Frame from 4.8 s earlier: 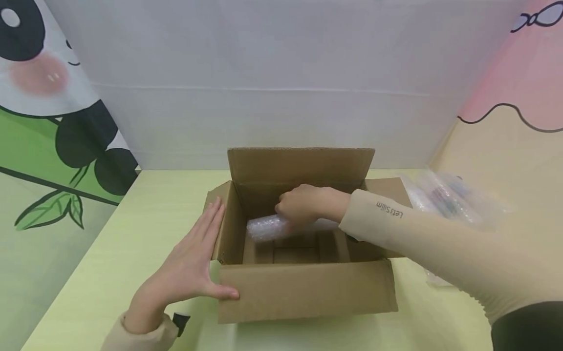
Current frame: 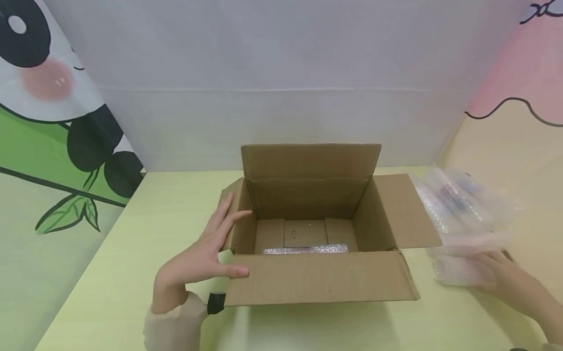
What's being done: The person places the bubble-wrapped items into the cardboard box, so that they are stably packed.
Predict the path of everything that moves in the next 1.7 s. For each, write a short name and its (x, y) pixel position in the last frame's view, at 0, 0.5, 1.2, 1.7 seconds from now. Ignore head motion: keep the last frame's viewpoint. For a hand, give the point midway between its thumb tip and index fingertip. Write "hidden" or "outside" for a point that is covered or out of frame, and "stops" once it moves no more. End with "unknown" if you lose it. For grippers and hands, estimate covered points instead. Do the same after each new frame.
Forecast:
pinkish bubble-wrapped roll: (468, 270) (465, 244) (459, 179) (329, 187)

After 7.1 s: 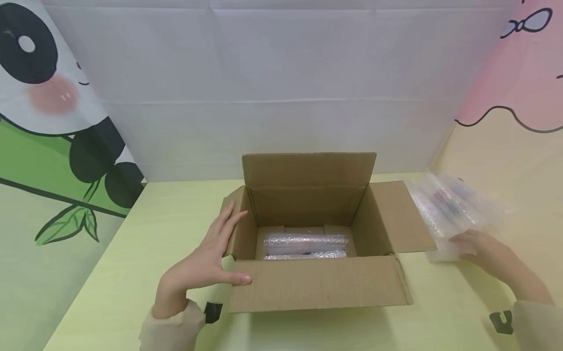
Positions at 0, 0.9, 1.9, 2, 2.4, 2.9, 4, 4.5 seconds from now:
slim pale bubble-wrapped roll: (459, 247) (439, 170) (299, 207) (300, 210) (300, 222) stops
right hand: (446, 249) (434, 178) (283, 210) (283, 211) (283, 215) (282, 220) (276, 220) (275, 214)

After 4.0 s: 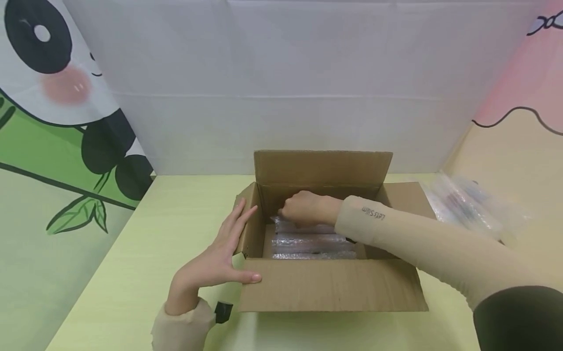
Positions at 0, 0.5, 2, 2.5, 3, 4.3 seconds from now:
bubble-wrapped red and dark item: (467, 205) (467, 205) (463, 198) (466, 188) (464, 140) (302, 212)
right hand: (285, 218) (285, 213) (455, 199) (466, 196) (470, 149) (303, 213)

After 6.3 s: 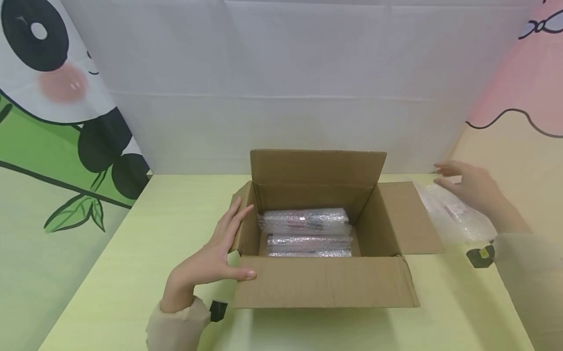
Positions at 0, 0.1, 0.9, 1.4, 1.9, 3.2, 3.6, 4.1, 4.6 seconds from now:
bubble-wrapped white item with red label: (458, 212) (458, 212) (458, 212) (451, 208) (452, 206) (471, 196) (462, 156) (334, 213) (307, 240)
right hand: (424, 173) (423, 185) (444, 211) (448, 219) (447, 222) (469, 200) (465, 177) (361, 217) (321, 239)

